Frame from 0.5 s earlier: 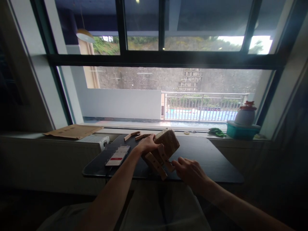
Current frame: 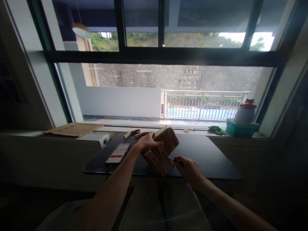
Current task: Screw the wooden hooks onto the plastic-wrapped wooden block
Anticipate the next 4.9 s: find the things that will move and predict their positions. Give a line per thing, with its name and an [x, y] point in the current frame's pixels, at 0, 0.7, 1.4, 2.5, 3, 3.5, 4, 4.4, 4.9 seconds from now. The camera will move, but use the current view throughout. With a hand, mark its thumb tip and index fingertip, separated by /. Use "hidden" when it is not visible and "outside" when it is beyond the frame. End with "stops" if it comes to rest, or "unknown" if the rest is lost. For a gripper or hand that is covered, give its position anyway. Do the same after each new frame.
right hand: [177, 162]/[174, 160] [177, 167]/[172, 164] [180, 167]/[172, 164] [177, 167]/[172, 163] [182, 167]/[172, 163] [176, 166]/[173, 162] [178, 165]/[173, 164] [176, 166]/[174, 163] [181, 168]/[172, 164]

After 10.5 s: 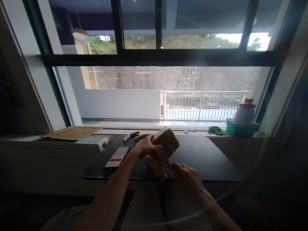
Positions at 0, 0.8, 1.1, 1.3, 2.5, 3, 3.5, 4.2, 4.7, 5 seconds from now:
plastic-wrapped wooden block with hooks: [161, 150] [159, 154] [158, 157] [159, 156] [156, 155] [155, 155] [155, 157] [156, 158] [158, 160] [157, 161]
black-handled screwdriver: [174, 169] [181, 167] [178, 165] [179, 164] [184, 168] [180, 154] [172, 150] [171, 146] [177, 148] [176, 149]
left hand: [162, 146]/[157, 140] [165, 145]/[157, 123] [174, 147]/[170, 132] [172, 147]/[168, 133] [149, 150]/[146, 142] [161, 152]/[164, 142] [159, 153]/[162, 145] [162, 156]/[165, 148] [165, 159]/[163, 145] [166, 161]/[164, 144]
right hand: [176, 170]/[171, 166] [182, 169]/[178, 164] [182, 168]/[177, 163] [181, 166]/[177, 162] [185, 171]/[184, 165] [181, 157]/[179, 151] [172, 151]/[169, 146] [176, 149]/[172, 150] [175, 151]/[172, 148] [177, 151]/[176, 148]

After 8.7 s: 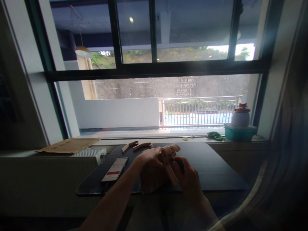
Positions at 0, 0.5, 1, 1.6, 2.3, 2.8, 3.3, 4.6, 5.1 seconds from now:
plastic-wrapped wooden block with hooks: hidden [156, 172] [156, 173] [157, 173] [157, 173] [156, 171] hidden [156, 164] [156, 164]
black-handled screwdriver: [177, 161] [182, 163] [180, 166] [178, 164] [176, 161] [179, 158] [173, 155] [174, 150] [172, 150]
right hand: [176, 163]/[175, 160] [181, 164]/[180, 161] [180, 166]/[178, 163] [179, 167]/[178, 166] [176, 164]/[178, 165] [178, 158]/[177, 159] [174, 157]/[174, 158] [173, 152]/[172, 151] [172, 152]/[173, 155]

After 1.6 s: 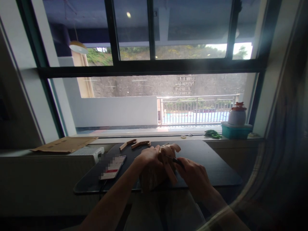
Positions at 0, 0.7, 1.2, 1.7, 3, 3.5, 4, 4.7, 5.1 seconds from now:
plastic-wrapped wooden block with hooks: [155, 171] [155, 171] [154, 168] hidden [154, 162] stops
black-handled screwdriver: [176, 161] [173, 159] [177, 156] [171, 152] [172, 148] [170, 148] [169, 148] stops
right hand: [177, 164]/[176, 163] [174, 162]/[175, 163] [176, 156]/[175, 156] [172, 155]/[171, 156] [170, 150]/[170, 149] [170, 150]/[171, 152] [170, 150]/[168, 149] [169, 151]/[171, 152] [168, 151]/[169, 152]

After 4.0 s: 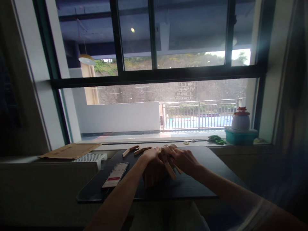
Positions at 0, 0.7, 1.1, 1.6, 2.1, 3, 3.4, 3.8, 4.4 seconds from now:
black-handled screwdriver: [172, 155] [173, 157] [171, 157] [174, 158] [180, 167] [179, 172] [173, 180] [172, 179] [181, 173]
right hand: [173, 157]/[171, 156] [172, 157]/[174, 159] [171, 158]/[172, 159] [173, 159]/[173, 161] [177, 168]/[178, 171] [178, 172]/[179, 177] [173, 181]/[171, 185] [169, 180]/[169, 190] [178, 173]/[175, 177]

